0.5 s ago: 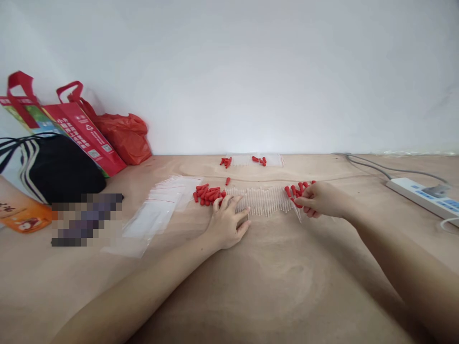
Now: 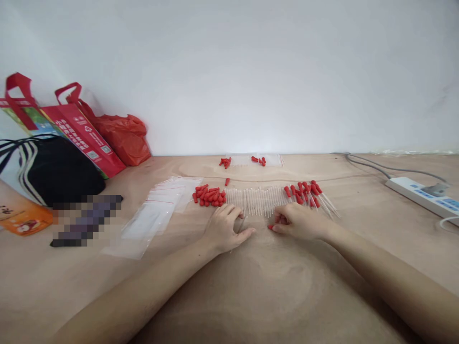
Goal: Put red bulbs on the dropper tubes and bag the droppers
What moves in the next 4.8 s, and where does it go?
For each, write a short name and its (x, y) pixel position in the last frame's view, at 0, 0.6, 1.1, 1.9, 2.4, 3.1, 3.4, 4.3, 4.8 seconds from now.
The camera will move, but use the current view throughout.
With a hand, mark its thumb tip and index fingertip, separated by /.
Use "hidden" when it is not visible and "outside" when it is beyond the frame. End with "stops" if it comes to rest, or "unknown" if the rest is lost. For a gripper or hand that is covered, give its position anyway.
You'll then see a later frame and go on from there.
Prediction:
red rubber bulb: (271, 227) (264, 218) (262, 219) (262, 220) (261, 225) (264, 228) (265, 224) (266, 218) (267, 227)
clear glass dropper tube: (242, 219) (250, 219) (250, 218) (252, 220) (252, 224) (252, 226) (252, 222) (252, 218) (253, 226)
left hand: (253, 230)/(242, 223) (249, 219)/(246, 222) (249, 218)/(252, 218) (248, 219)/(253, 220) (244, 222)/(253, 224) (249, 225)/(253, 227) (250, 224)/(254, 226) (253, 220)/(252, 218) (252, 223)/(251, 227)
right hand: (277, 228)/(279, 228) (263, 222)/(263, 222) (260, 223)/(257, 224) (262, 224)/(255, 224) (263, 229)/(255, 226) (261, 231)/(256, 228) (261, 230)/(255, 227) (262, 223)/(256, 220) (262, 230)/(259, 228)

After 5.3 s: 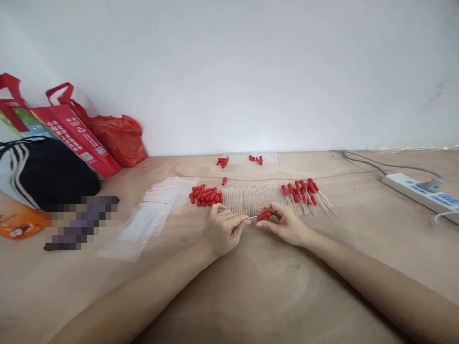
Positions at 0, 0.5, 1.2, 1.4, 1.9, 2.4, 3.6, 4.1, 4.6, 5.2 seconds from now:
red rubber bulb: (264, 216) (311, 170) (315, 185) hidden hidden hidden hidden hidden hidden hidden
clear glass dropper tube: (250, 220) (316, 191) (325, 203) hidden hidden hidden hidden hidden hidden hidden
red rubber bulb: (313, 200) (313, 200) (313, 199) (313, 199) (313, 199) (299, 195) (268, 229) (265, 224) (266, 226) (267, 231)
clear glass dropper tube: hidden hidden hidden hidden hidden (243, 199) (247, 224) (251, 225) (253, 225) (255, 229)
left hand: (249, 220)/(249, 223) (250, 222)/(251, 216) (250, 224)/(249, 221) (250, 225)/(249, 222) (244, 213)/(243, 209) (250, 199)/(242, 199) (248, 230)/(244, 227) (250, 223)/(245, 227) (250, 224)/(250, 225) (250, 226)/(256, 228)
right hand: (259, 224)/(257, 215) (303, 177)/(305, 167) (316, 193)/(315, 188) (321, 202)/(314, 200) (319, 202)/(313, 204) (301, 199)/(296, 199) (268, 233)/(261, 228) (266, 228)/(264, 228) (264, 231)/(260, 229) (264, 235)/(260, 234)

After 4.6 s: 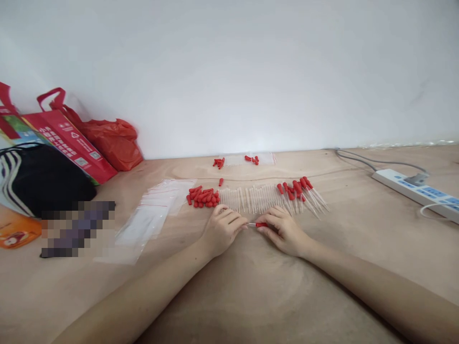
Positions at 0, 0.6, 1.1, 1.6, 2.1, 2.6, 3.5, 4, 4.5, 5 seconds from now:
red rubber bulb: (262, 225) (262, 230) (262, 230) (262, 232) (265, 224) (266, 228) (304, 180) hidden hidden hidden
clear glass dropper tube: (249, 225) (251, 229) (252, 228) (252, 230) (250, 225) (250, 227) (313, 198) hidden hidden hidden
red rubber bulb: hidden hidden hidden hidden hidden hidden hidden (301, 193) (298, 194) (260, 230)
left hand: (246, 223)/(247, 225) (247, 226)/(252, 228) (248, 229)/(251, 229) (249, 229)/(254, 229) (247, 226)/(246, 228) (247, 228)/(247, 230) (249, 224)/(250, 224) (248, 224)/(245, 227) (237, 213)/(238, 212) (245, 195)/(240, 194)
right hand: (260, 230)/(257, 228) (260, 234)/(257, 233) (259, 234)/(256, 232) (258, 234)/(255, 233) (261, 229)/(261, 228) (260, 230)/(259, 229) (301, 182)/(304, 177) (295, 194)/(297, 197) (295, 194)/(297, 197) (270, 235)/(265, 232)

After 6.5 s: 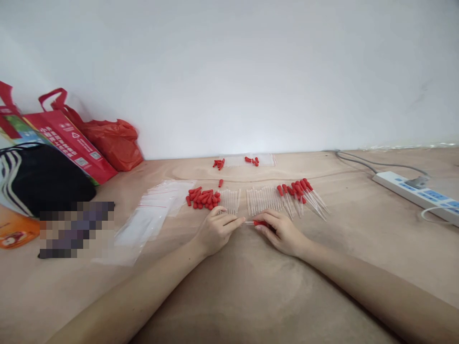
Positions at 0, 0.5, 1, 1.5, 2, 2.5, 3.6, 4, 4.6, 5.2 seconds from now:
red rubber bulb: (260, 223) (258, 228) (259, 230) (260, 228) (260, 228) (260, 225) (260, 227) (265, 217) (322, 170) (311, 185)
clear glass dropper tube: (247, 223) (248, 227) (249, 229) (250, 227) (251, 227) (248, 225) (247, 227) (250, 222) (322, 195) hidden
left hand: (235, 222)/(246, 221) (236, 225)/(247, 224) (238, 227)/(248, 227) (240, 227)/(251, 226) (241, 227)/(251, 226) (245, 224)/(247, 225) (247, 228)/(250, 229) stops
right hand: (259, 227)/(252, 225) (259, 231)/(254, 229) (258, 233)/(255, 231) (259, 232)/(257, 230) (259, 230)/(256, 228) (258, 228)/(256, 225) (256, 230)/(256, 228) (260, 224)/(259, 219) (313, 178)/(314, 178) (302, 193)/(304, 192)

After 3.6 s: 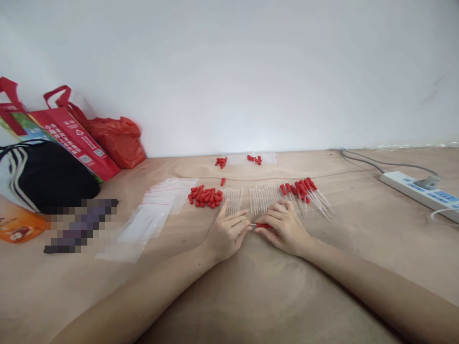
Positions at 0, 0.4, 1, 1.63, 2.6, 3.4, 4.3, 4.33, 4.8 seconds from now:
red rubber bulb: (263, 226) (268, 216) (326, 169) (315, 184) hidden hidden hidden hidden hidden
clear glass dropper tube: (250, 226) (253, 221) (326, 194) hidden hidden hidden hidden hidden hidden
red rubber bulb: (307, 200) (307, 200) (307, 200) (307, 200) hidden (271, 219) (264, 213) stops
clear glass dropper tube: hidden hidden hidden hidden hidden (252, 200) (248, 213) stops
left hand: (249, 226)/(252, 228) (250, 226)/(253, 222) (249, 226)/(251, 226) (249, 226)/(250, 227) (244, 214)/(244, 212) (254, 194)/(245, 192) (240, 213)/(248, 213) stops
right hand: (258, 229)/(258, 227) (263, 222)/(262, 218) (317, 177)/(318, 177) (306, 192)/(307, 191) unknown

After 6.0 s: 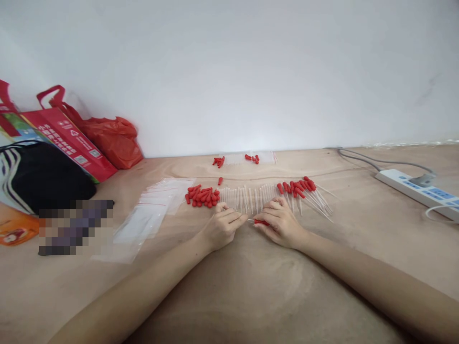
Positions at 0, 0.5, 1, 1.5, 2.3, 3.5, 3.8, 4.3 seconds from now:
red rubber bulb: (260, 221) (258, 221) (262, 207) (316, 176) hidden hidden hidden hidden
clear glass dropper tube: (249, 220) (247, 220) (248, 213) (319, 196) hidden hidden hidden hidden
red rubber bulb: hidden hidden hidden hidden (303, 191) (265, 224) (266, 220) (266, 215)
left hand: (237, 220)/(248, 220) (238, 220)/(247, 221) (246, 221)/(251, 214) (247, 221)/(251, 215) (248, 221)/(249, 222) (246, 198)/(242, 198) (250, 195)/(242, 197) (246, 194)/(242, 197)
right hand: (256, 225)/(255, 224) (253, 224)/(252, 224) (256, 212)/(257, 208) (307, 179)/(306, 175) (300, 196)/(298, 198) (276, 228)/(268, 231) (264, 230)/(267, 222) (267, 218)/(265, 221)

